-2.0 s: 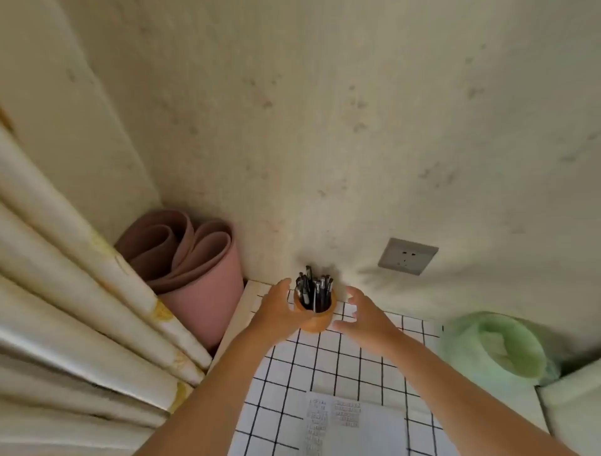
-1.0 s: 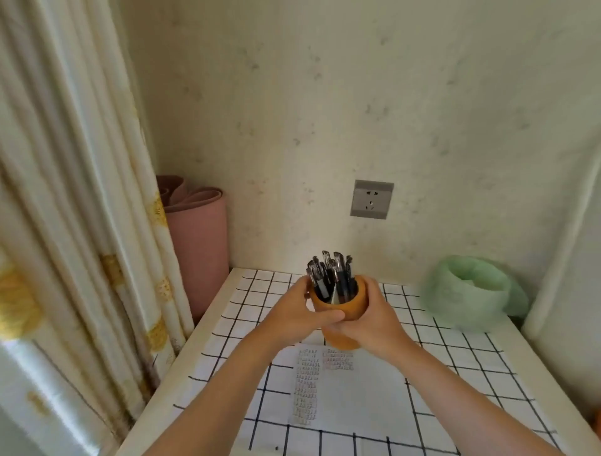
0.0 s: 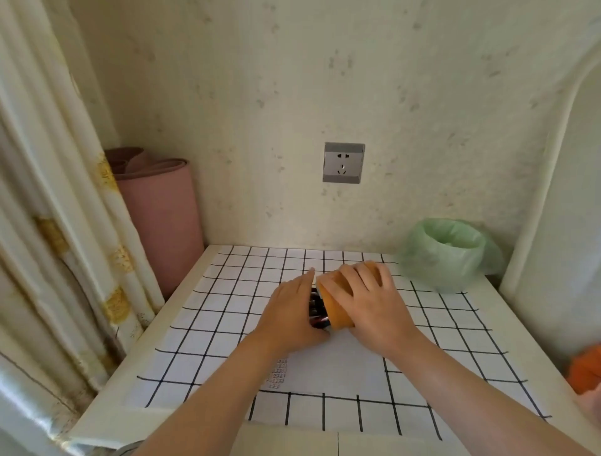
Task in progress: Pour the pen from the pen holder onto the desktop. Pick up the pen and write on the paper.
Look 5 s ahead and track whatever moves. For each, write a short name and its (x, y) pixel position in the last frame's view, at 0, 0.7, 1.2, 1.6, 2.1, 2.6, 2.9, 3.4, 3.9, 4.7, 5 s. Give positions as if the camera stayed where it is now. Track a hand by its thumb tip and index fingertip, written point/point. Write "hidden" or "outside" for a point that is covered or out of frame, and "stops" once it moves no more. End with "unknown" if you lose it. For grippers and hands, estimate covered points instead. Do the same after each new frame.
orange pen holder: (346, 296) (407, 284) (408, 277) (406, 280) (338, 257) (270, 254) (261, 248) (259, 239) stops
bunch of gel pens: (318, 308) (348, 318) (354, 321) (347, 324) (328, 325) (328, 325) (328, 325) (328, 325) (328, 325) (319, 314) (322, 311)
red gel pen with black cap: hidden (278, 331) (278, 331) (278, 331) (278, 331) (278, 331) (278, 331) (278, 331) (278, 331) (287, 341) (288, 343)
left hand: (331, 331)/(312, 267) (349, 342)/(345, 293) (372, 317)/(367, 288) (338, 295)/(347, 292) (317, 273)/(314, 246) (265, 253)/(248, 232) (257, 247)/(239, 228) (251, 237)/(242, 221) (272, 259)/(270, 249) (271, 338)/(274, 331) (280, 344)/(282, 336)
right hand: (363, 321)/(331, 278) (433, 304)/(394, 269) (422, 303)/(390, 256) (402, 303)/(398, 254) (326, 289)/(344, 232) (258, 263)/(281, 232) (251, 256)/(276, 225) (253, 247)/(271, 226) (294, 258)/(293, 247) (338, 335)/(321, 291) (340, 324)/(329, 300)

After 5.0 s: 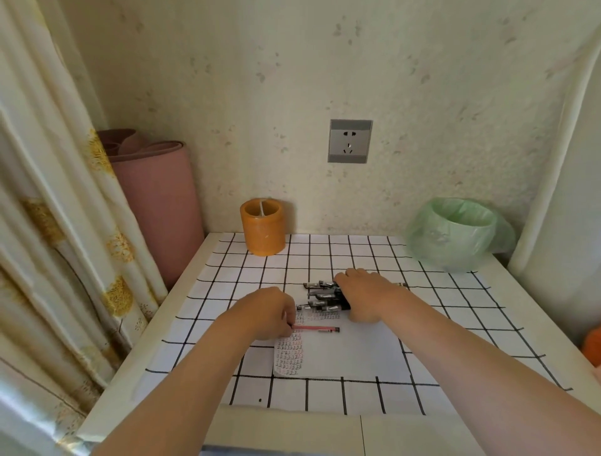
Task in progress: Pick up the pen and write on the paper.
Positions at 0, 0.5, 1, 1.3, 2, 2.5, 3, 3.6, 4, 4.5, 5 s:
bunch of gel pens: (331, 296) (342, 267) (268, 315) (243, 335) (244, 326) (240, 330) (235, 329) (228, 317) stops
red gel pen with black grip: hidden hidden hidden hidden hidden (247, 329) (258, 305) (326, 294) (364, 311) (349, 306) (339, 300)
red gel pen with black cap: (302, 328) (316, 318) (204, 317) (203, 334) hidden hidden hidden (200, 321) stops
left hand: (292, 330)/(294, 322) (313, 318)/(314, 315) (213, 308)/(210, 316) (210, 305)/(217, 300) (247, 357)/(233, 294) (231, 321)/(224, 292) (240, 326)/(239, 299) (301, 313)/(290, 271) (335, 353)/(324, 300) (330, 306)/(333, 305) (318, 306)/(316, 301)
right hand: (352, 307)/(339, 284) (356, 277)/(348, 265) (272, 316)/(252, 308) (245, 326)/(214, 323) (251, 333)/(252, 314) (262, 320)/(252, 316) (262, 300)/(262, 297) (323, 294)/(320, 295) (363, 311)/(352, 306) (336, 306)/(335, 311) (320, 297)/(321, 299)

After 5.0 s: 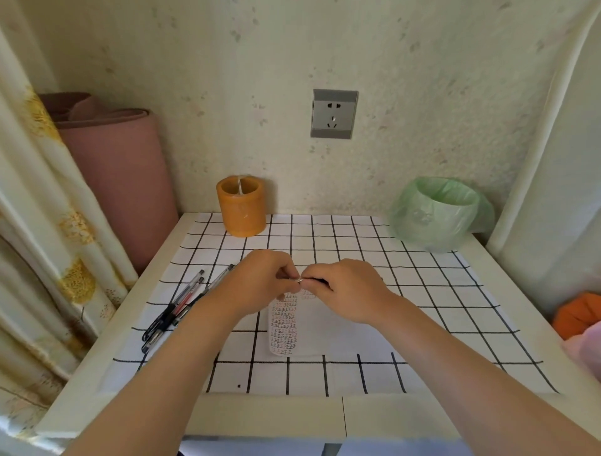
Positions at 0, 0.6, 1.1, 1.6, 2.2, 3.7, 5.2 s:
red gel pen with black grip: (321, 281) (337, 268) (336, 276) (323, 285) (324, 291) stops
left hand: (300, 288)/(297, 283) (290, 313)/(290, 292) (294, 324)/(295, 284) (293, 321)/(299, 289) (296, 325)/(301, 287) (297, 325)/(302, 287) (269, 289)/(268, 281)
right hand: (302, 279)/(303, 281) (326, 271)/(317, 256) (313, 291)/(315, 291) (297, 296)/(302, 295) (303, 300)/(310, 302) (304, 306)/(310, 305) (319, 273)/(306, 254)

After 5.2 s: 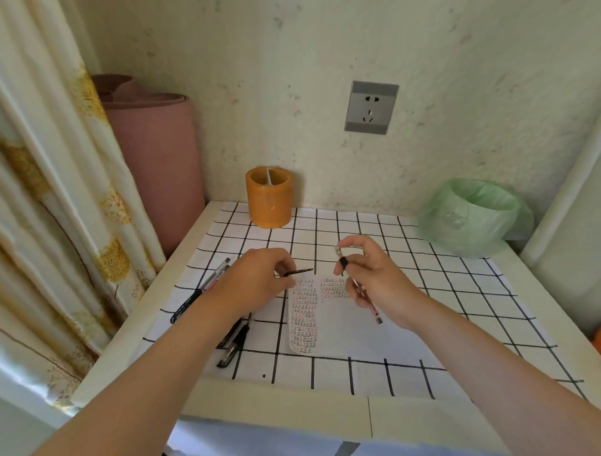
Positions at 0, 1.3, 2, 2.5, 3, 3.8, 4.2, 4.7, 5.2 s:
bunch of gel pens: (230, 331) (230, 331) (230, 331) (230, 331) (230, 331) (234, 314) (229, 310) (227, 286) (227, 286)
red gel pen with black grip: (360, 287) (336, 286) (333, 282) (375, 235) (394, 249) stops
clear gel pen with black grip: hidden hidden hidden hidden hidden (261, 299) (252, 308) (310, 269) (329, 267)
left hand: (296, 282)/(296, 273) (313, 282)/(306, 301) (320, 280)/(316, 298) (319, 267)/(317, 240) (346, 323)/(342, 275) (255, 312)/(248, 303) (251, 329)/(248, 309) (278, 271)/(280, 278) (324, 269)/(323, 266)
right hand: (348, 269)/(336, 249) (332, 287)/(323, 286) (311, 299)/(325, 287) (390, 256)/(382, 256) (393, 260)/(398, 262) (262, 303)/(250, 302) (254, 313)/(256, 305) (315, 273)/(302, 261) (323, 267)/(323, 273)

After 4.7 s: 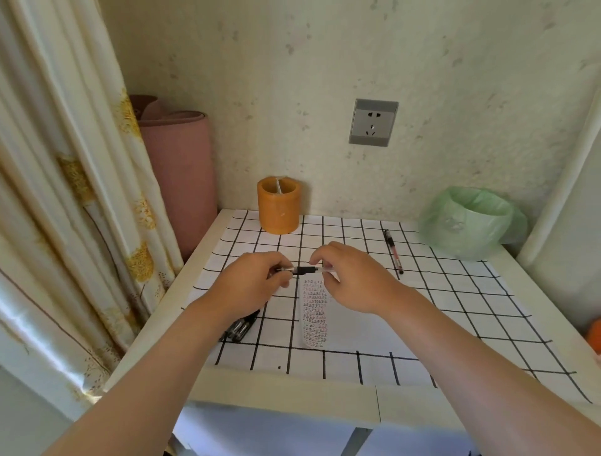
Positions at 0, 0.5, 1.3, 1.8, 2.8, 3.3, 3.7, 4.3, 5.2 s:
clear gel pen with black grip: (319, 269) (337, 267) (372, 257) (370, 281) (369, 287) (369, 287) (370, 287) (374, 280) (366, 276)
left hand: (290, 271)/(292, 277) (333, 270)/(332, 267) (326, 298)/(325, 273) (332, 310)/(334, 279) (335, 312)/(339, 282) (335, 311)/(339, 282) (336, 311)/(339, 281) (326, 303)/(326, 276) (331, 310)/(337, 285)
right hand: (324, 273)/(312, 262) (332, 267)/(331, 274) (352, 267)/(345, 254) (340, 297)/(347, 293) (341, 298)/(349, 296) (342, 300)/(350, 299) (340, 301)/(348, 298) (344, 283)/(342, 278) (340, 286)/(347, 292)

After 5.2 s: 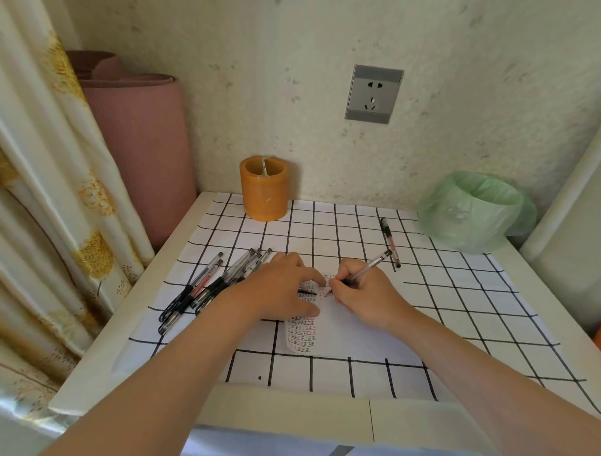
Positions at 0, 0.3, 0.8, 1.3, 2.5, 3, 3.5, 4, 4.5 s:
bunch of gel pens: (222, 282) (222, 282) (222, 282) (222, 282) (222, 282) (222, 282) (222, 282) (222, 282) (205, 323)
clear gel pen with black grip: (361, 272) (370, 263) (352, 262) (340, 273) (477, 238) (486, 159) (474, 170) (461, 181) (461, 181)
left hand: (320, 310)/(328, 280) (309, 299)/(311, 281) (300, 274)/(299, 265) (312, 278)/(308, 270) (406, 249)/(406, 249) (409, 284)/(395, 251) (406, 270)/(393, 242) (289, 258)/(289, 246) (219, 325)/(217, 312)
right hand: (331, 282)/(339, 289) (340, 265)/(342, 271) (344, 262)/(340, 246) (330, 276)/(319, 267) (455, 239)/(455, 233) (483, 160)/(480, 160) (452, 177)/(440, 173) (313, 247)/(298, 246) (240, 306)/(228, 301)

